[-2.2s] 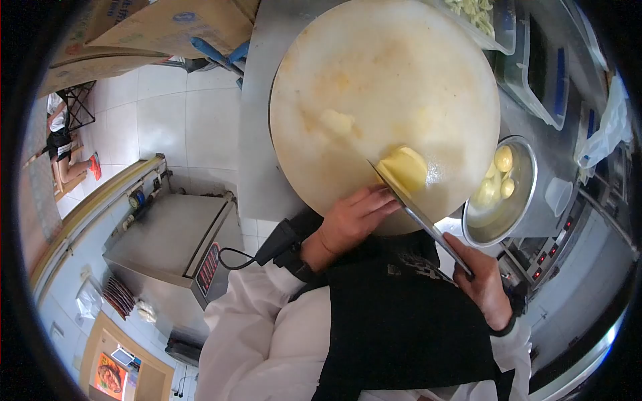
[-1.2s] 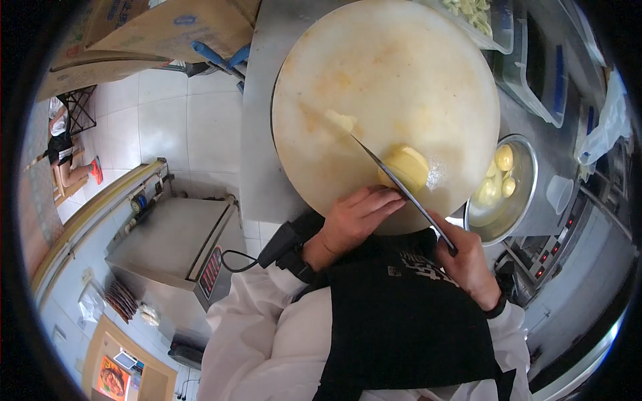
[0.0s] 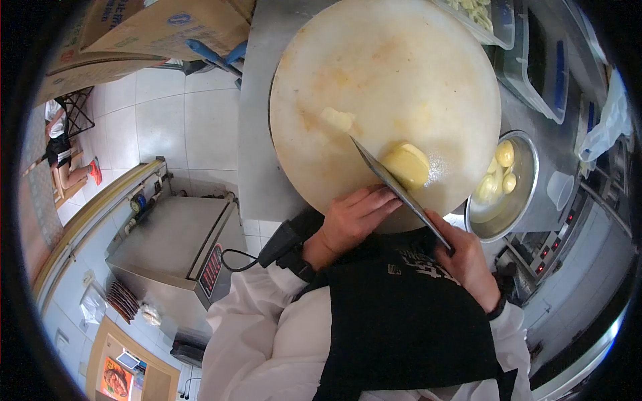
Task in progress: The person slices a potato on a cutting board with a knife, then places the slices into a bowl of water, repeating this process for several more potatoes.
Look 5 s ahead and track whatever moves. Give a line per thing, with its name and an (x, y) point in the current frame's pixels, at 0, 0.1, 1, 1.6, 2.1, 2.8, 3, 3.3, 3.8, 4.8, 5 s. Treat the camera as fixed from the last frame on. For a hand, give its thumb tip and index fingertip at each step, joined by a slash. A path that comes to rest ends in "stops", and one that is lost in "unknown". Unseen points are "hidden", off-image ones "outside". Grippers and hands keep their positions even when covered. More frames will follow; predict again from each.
steel cleaver: (396, 186) (397, 183) (404, 199) (395, 181) (403, 201) (401, 179) (405, 182) (406, 200) (403, 197) (519, 231) (525, 234)
peeled potato: (404, 167) (404, 167) (404, 168) (405, 168) (405, 168) (408, 166) (409, 166) (407, 165) (407, 165) (457, 163) (487, 169)
left hand: (385, 209)/(396, 200) (384, 209)/(399, 197) (386, 210)/(395, 201) (385, 208)/(399, 199) (387, 209)/(395, 203) (385, 209)/(401, 199) (388, 208)/(400, 200) (390, 209)/(393, 204) (391, 208)/(394, 204) (467, 193)/(491, 166) (498, 198)/(514, 180)
right hand: (437, 252)/(432, 212) (436, 250)/(431, 209) (449, 263)/(441, 224) (437, 247)/(426, 211) (446, 264)/(440, 225) (441, 246)/(433, 212) (444, 251)/(436, 215) (448, 263)/(442, 224) (441, 259)/(437, 219) (503, 267)/(500, 271) (510, 266)/(508, 271)

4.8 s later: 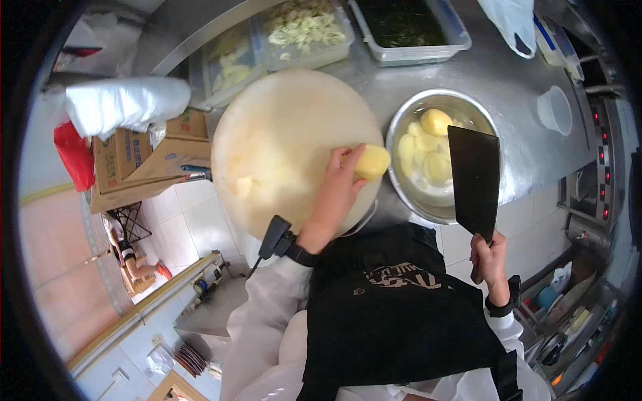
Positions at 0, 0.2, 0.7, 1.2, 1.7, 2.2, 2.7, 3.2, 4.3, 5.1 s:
steel cleaver: (475, 185) (497, 185) (523, 196) (519, 180) (434, 186) (362, 197) (338, 207) (348, 230) (350, 229) (350, 235)
peeled potato: (371, 162) (414, 150) (416, 142) (416, 142) hidden hidden hidden hidden hidden hidden
small peeled potato: (464, 145) (464, 145) (472, 144) (465, 154) (319, 212) (312, 213) (308, 210) (328, 214) (323, 211) (334, 219)
left hand: (363, 183)/(362, 148) (415, 168)/(418, 140) (477, 165)/(486, 149) (474, 165)/(469, 144) (323, 221)/(312, 201) (316, 237)/(311, 219) (322, 222)/(318, 210) (326, 247)/(326, 236) (324, 240)/(326, 228) (329, 250)/(331, 240)
right hand: (476, 236)/(475, 243) (497, 231)/(497, 238) (521, 235)/(519, 239) (517, 222)/(517, 229) (451, 237)/(451, 240) (401, 252)/(393, 229) (391, 243)/(368, 211) (408, 255)/(380, 214) (411, 253)/(384, 214) (413, 255)/(387, 223)

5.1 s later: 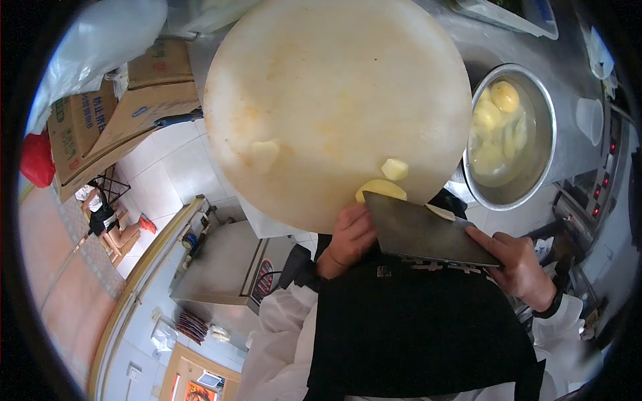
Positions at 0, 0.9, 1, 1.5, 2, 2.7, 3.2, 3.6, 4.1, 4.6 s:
steel cleaver: (421, 231) (416, 227) (404, 209) (399, 203) (386, 201) (443, 180) (412, 179) (403, 167) (397, 178) (390, 183)
small peeled potato: (381, 192) (381, 191) (386, 188) hidden hidden (398, 179) (394, 173) (391, 169) (403, 167) (399, 168)
left hand: (375, 233)/(378, 221) (377, 233)/(381, 220) (380, 229)/(385, 219) (383, 229)/(388, 221) (384, 223)/(389, 215) (401, 212)/(408, 195) (404, 203)/(411, 190) (402, 201)/(415, 187) (396, 207)/(406, 196) (393, 212)/(399, 194)
right hand: (490, 267)/(475, 230) (481, 269)/(467, 226) (467, 256)/(453, 213) (463, 252)/(447, 209) (452, 248)/(438, 205) (481, 237)/(475, 203) (477, 235)/(467, 194) (466, 227)/(453, 183) (470, 234)/(457, 189) (468, 246)/(451, 200)

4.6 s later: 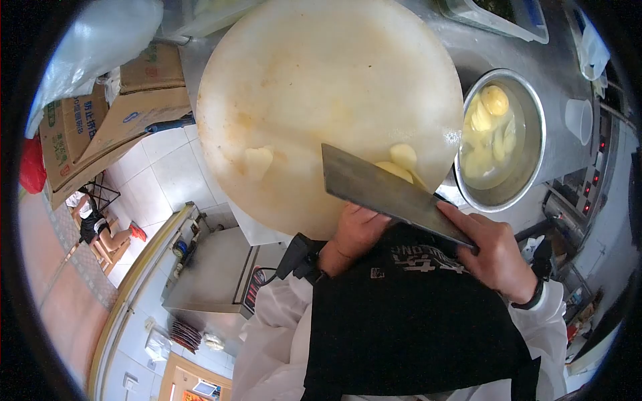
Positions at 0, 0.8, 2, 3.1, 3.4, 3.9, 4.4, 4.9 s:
steel cleaver: (384, 189) (381, 193) (405, 147) (454, 185) (416, 207) (412, 228) (397, 203) (391, 195)
small peeled potato: (392, 174) (391, 176) (386, 182) (391, 208) (374, 196) (388, 191) (395, 188) (395, 182)
left hand: (386, 217)/(392, 200) (387, 214)/(394, 202) (395, 213)/(407, 198) (380, 218)/(388, 191) (387, 229)/(396, 220) (376, 234)/(383, 223) (385, 224)/(389, 218) (385, 223)/(394, 215)
right hand: (462, 249)/(445, 205) (458, 251)/(442, 204) (447, 223)/(439, 190) (489, 242)/(486, 215) (470, 258)/(465, 224) (475, 269)/(464, 229) (457, 248)/(445, 208) (451, 245)/(438, 209)

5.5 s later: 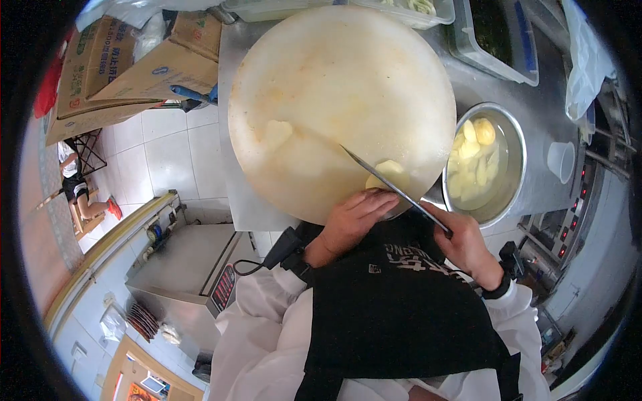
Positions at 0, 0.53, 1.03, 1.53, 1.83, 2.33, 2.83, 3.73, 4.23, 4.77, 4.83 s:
steel cleaver: (389, 185) (386, 188) (380, 196) (377, 199) (375, 185) (372, 193) (368, 198) stops
left hand: (378, 212)/(391, 200) (378, 216)/(391, 202) (372, 218)/(386, 205) (372, 221)/(383, 210) (374, 218)/(384, 206) (371, 220)/(382, 209) (370, 222)/(380, 210) (369, 220)/(376, 211) stops
right hand: (436, 238)/(426, 200) (434, 241)/(423, 206) (434, 248)/(423, 213) (433, 253)/(420, 219) (424, 239)/(413, 204) (424, 246)/(416, 211) (425, 255)/(414, 220) (421, 258)/(411, 224) (419, 255)/(407, 221) (416, 256)/(404, 217) (415, 253)/(403, 216)

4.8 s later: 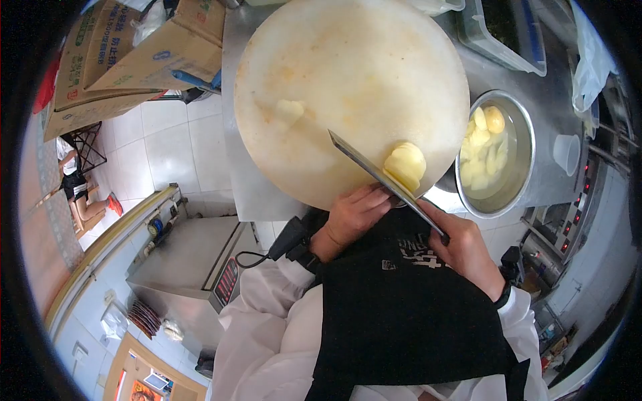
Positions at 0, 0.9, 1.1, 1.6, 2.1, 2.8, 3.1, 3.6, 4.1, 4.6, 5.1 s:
steel cleaver: (381, 178) (389, 166) (394, 172) (409, 158) (391, 190) (391, 186) (389, 179) (392, 180) (388, 180) (390, 170) (395, 184)
left hand: (385, 207)/(391, 200) (387, 207)/(394, 200) (388, 206)/(396, 199) (393, 189)/(389, 188) (387, 188)/(385, 183) (382, 188)/(382, 180) (385, 184)/(388, 178) (387, 186)/(387, 183) (385, 190)/(385, 182) (390, 184)/(387, 182) (391, 187)/(390, 186)
right hand: (433, 241)/(422, 201) (431, 228)/(422, 195) (439, 239)/(430, 204) (450, 229)/(442, 200) (443, 254)/(439, 213) (439, 249)/(434, 209) (434, 238)/(426, 200) (436, 241)/(431, 204) (431, 245)/(427, 204) (429, 234)/(422, 198) (434, 249)/(429, 210)

